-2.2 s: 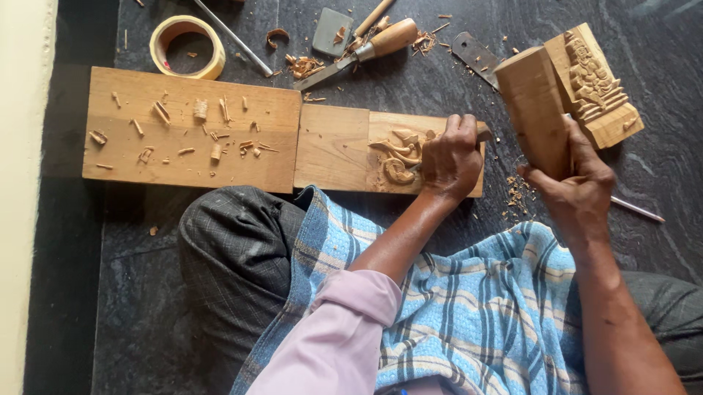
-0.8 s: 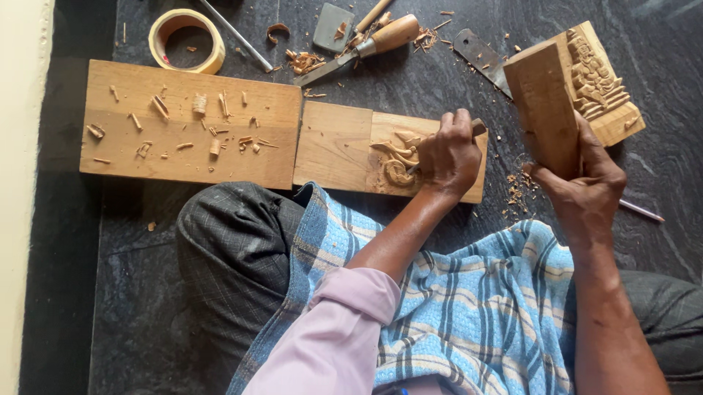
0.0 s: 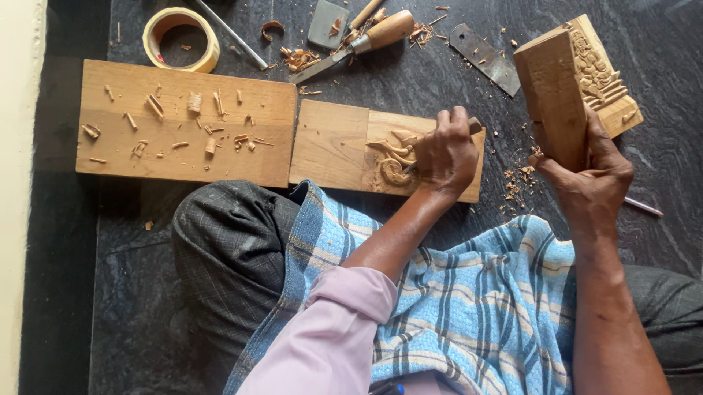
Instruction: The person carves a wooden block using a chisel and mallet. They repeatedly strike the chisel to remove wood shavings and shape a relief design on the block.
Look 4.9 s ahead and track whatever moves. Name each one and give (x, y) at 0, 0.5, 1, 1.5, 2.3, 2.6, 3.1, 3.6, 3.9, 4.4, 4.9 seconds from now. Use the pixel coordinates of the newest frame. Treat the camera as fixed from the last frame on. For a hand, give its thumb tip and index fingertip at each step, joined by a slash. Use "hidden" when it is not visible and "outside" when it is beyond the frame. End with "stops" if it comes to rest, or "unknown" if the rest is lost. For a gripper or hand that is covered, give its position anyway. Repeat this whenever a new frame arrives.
wooden block mallet: (554, 101) (525, 108) (510, 122) (560, 97) (474, 98) (486, 105) (480, 105) (476, 104) (488, 105) (491, 122) (497, 108)
small dark-handled chisel: (470, 126) (468, 118) (459, 113) (536, 161) (336, 105) (345, 105) (346, 94) (342, 69) (330, 70) (345, 134) (345, 133)
large chisel with light wooden handle: (358, 45) (358, 45) (358, 45) (358, 45) (358, 45) (358, 45) (358, 45) (358, 45) (358, 45) (358, 45) (381, 5)
left hand: (462, 126)/(460, 123) (460, 124)/(457, 116) (458, 128)/(456, 120) (523, 148)/(518, 149) (335, 64)/(333, 51) (349, 75)/(350, 65) (359, 97)/(357, 86) (359, 91)/(359, 82) (341, 94)/(343, 88) (319, 139)/(303, 116) (361, 14)/outside
right hand: (531, 156)/(577, 100) (518, 163)/(550, 103) (515, 175)/(539, 110) (546, 150)/(574, 104) (464, 150)/(488, 133) (470, 150)/(485, 137) (465, 151)/(484, 137) (461, 150)/(481, 135) (470, 151)/(491, 142) (477, 167)/(503, 156) (479, 156)/(509, 146)

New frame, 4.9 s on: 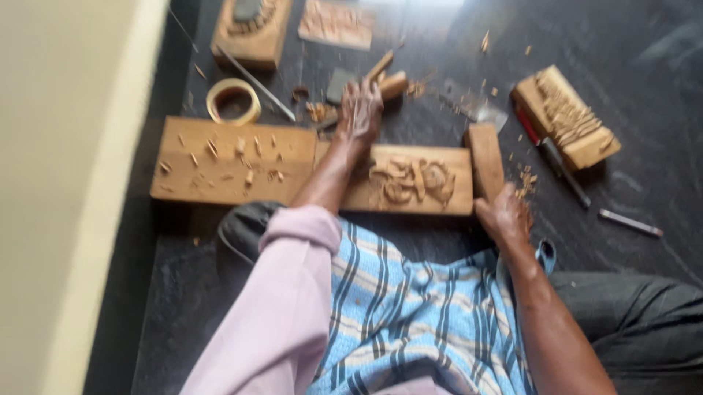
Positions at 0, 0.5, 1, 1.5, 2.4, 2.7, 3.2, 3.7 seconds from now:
wooden block mallet: (487, 162) (484, 170) (485, 171) (486, 173) (486, 172) (486, 172) (487, 172) (504, 120)
large chisel with light wooden handle: (376, 94) (375, 59) (351, 143) (343, 119) (346, 118) (344, 117) (344, 119) (365, 125)
left hand: (368, 102)/(370, 83) (375, 69)/(370, 59) (357, 94)/(366, 107) (359, 72)/(368, 87) (370, 77)/(385, 93) (367, 79)/(387, 94) (374, 80)/(389, 97) (420, 100)/(417, 106)
right hand: (477, 202)/(504, 194) (477, 209)/(501, 200) (477, 210)/(504, 200) (481, 213)/(506, 202) (479, 212)/(505, 202) (480, 212)/(506, 201) (480, 213)/(506, 201) (498, 174)/(521, 154)

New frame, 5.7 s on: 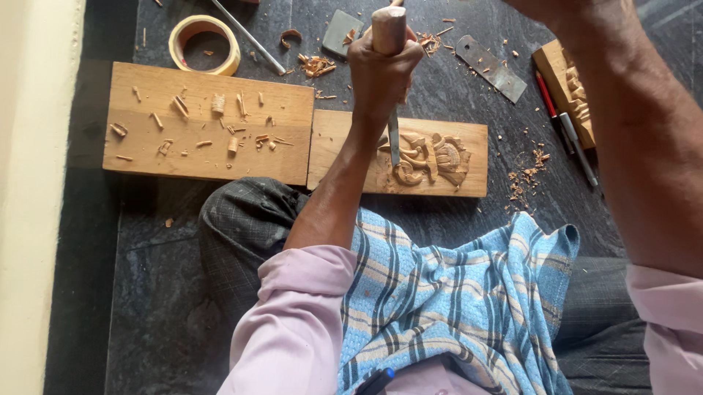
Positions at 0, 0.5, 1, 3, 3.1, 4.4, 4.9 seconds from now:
wooden block mallet: hidden hidden hidden hidden (329, 88) (515, 131) (518, 134)
large chisel with light wooden handle: (391, 88) (388, 98) (373, 110) (364, 156) (367, 157) (358, 141) (360, 145)
left hand: (413, 43)/(413, 45) (407, 59)/(407, 50) (385, 70)/(385, 63) (359, 120)/(351, 108) (359, 122)/(351, 109) (354, 82)/(354, 85) (353, 89)/(354, 98)

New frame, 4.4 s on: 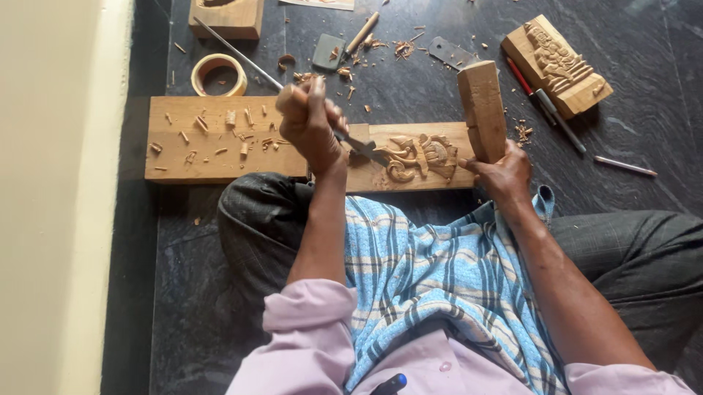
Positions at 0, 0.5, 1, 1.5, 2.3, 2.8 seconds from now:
wooden block mallet: (483, 112) (485, 114) (484, 102) (294, 91) (498, 124) (481, 124)
large chisel with light wooden handle: (333, 128) (337, 134) (342, 137) (351, 149) (336, 121) (356, 122)
left hand: (321, 81)/(322, 84) (324, 89)/(326, 96) (337, 102)/(336, 100) (344, 117)/(339, 112) (332, 79)/(329, 73) (353, 77)/(352, 77)
right hand: (464, 162)/(488, 148) (463, 161)/(484, 149) (461, 148)/(491, 133) (343, 64)/(332, 30) (469, 167)/(493, 157) (462, 168)/(481, 157)

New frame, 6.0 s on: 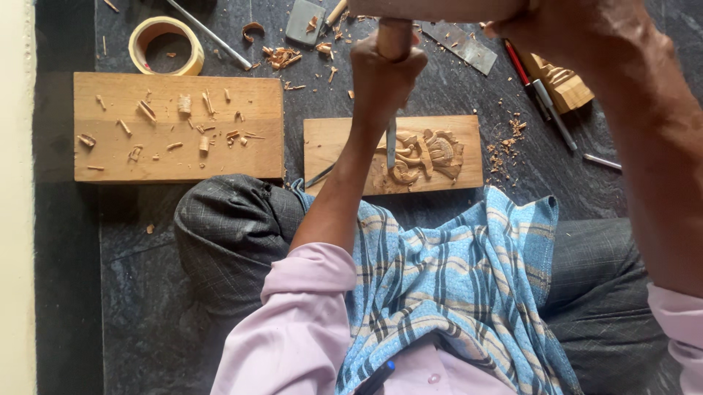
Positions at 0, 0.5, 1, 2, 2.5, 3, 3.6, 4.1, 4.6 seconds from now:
wooden block mallet: (439, 8) (432, 3) (383, 1) (358, 65) (398, 102) (632, 156) (627, 149) (608, 150) (544, 216)
large chisel with light wooden handle: (392, 93) (387, 89) (370, 106) (355, 154) (367, 156) (432, 155) (440, 151) (437, 150) (451, 181)
left hand: (417, 50)/(416, 42) (407, 48)/(406, 37) (382, 63)/(380, 48) (350, 122)/(343, 112) (376, 129)/(368, 120) (485, 128)/(471, 118) (471, 147)/(479, 137) (468, 147)/(476, 136) (486, 191)/(489, 169)
right hand: (491, 26)/(506, 0) (473, 26)/(488, 2) (441, 29)/outside (409, 91)/(398, 50) (449, 105)/(448, 63) (558, 210)/(606, 188) (561, 208)/(600, 179) (551, 210)/(593, 179) (558, 238)/(607, 229)

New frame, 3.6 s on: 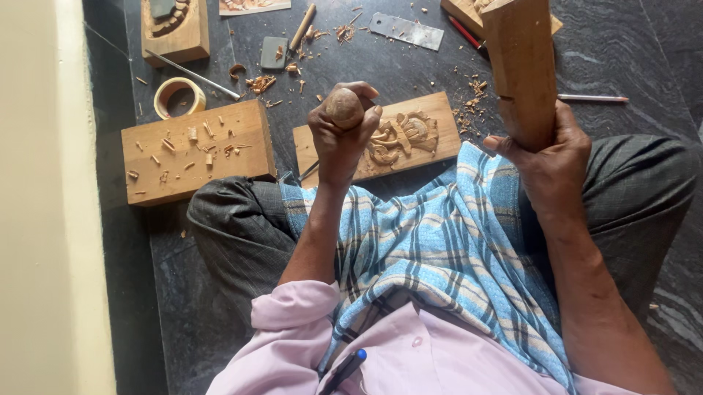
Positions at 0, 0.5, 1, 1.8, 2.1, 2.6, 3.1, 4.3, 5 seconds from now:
wooden block mallet: (522, 68) (511, 76) (446, 146) (503, 122) (500, 122) (498, 122) (516, 99) (471, 74) (455, 76)
large chisel with light wooden handle: (348, 118) (351, 120) (384, 145) (355, 125) (361, 123) (366, 123) (390, 124) (330, 73) (329, 80)
left hand: (376, 109)/(373, 98) (379, 111)/(377, 99) (421, 147)/(414, 126) (389, 112)/(385, 102) (390, 112)/(391, 99) (392, 116)/(394, 100) (411, 117)/(412, 104) (328, 16)/(320, 5) (304, 36)/(318, 39)
right hand: (484, 140)/(517, 104) (481, 146)/(514, 107) (473, 165)/(501, 140) (485, 179)/(529, 151) (483, 179)/(524, 150) (481, 180)/(525, 151) (488, 164)/(541, 143) (456, 105)/(467, 105) (443, 110)/(457, 108)

